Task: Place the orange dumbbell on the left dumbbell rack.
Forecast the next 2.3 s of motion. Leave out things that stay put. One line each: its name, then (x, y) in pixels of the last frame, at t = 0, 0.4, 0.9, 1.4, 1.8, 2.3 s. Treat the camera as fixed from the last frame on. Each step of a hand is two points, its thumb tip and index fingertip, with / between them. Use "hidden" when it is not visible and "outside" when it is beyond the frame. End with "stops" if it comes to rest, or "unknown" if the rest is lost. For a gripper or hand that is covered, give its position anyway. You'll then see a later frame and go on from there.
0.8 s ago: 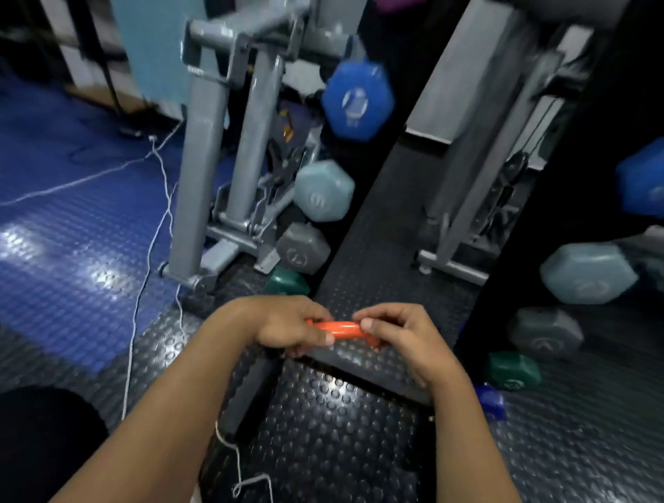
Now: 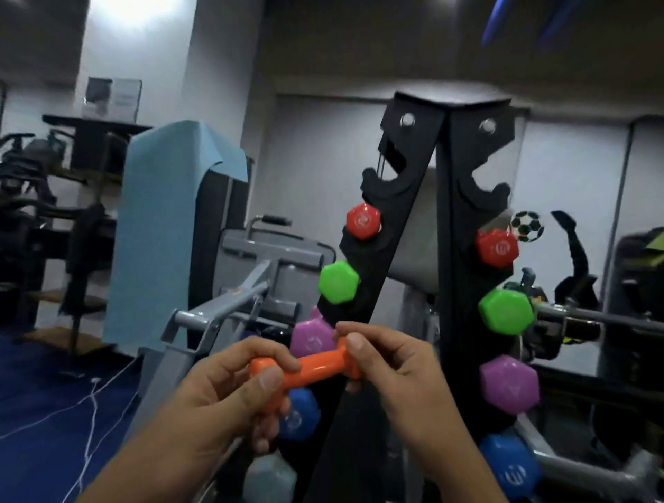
small orange dumbbell: (309, 368) (329, 228) (365, 145) (369, 154) (382, 155) (390, 162)
left hand: (276, 398)/(289, 374) (332, 240)/(336, 235) (385, 138)/(374, 143) (390, 159)/(360, 162) (403, 159)/(367, 164) (414, 172)/(399, 169)
right hand: (355, 343)/(339, 333) (361, 199)/(354, 195) (419, 155)/(414, 141) (419, 190)/(427, 179) (412, 190)/(403, 181) (412, 186)/(404, 180)

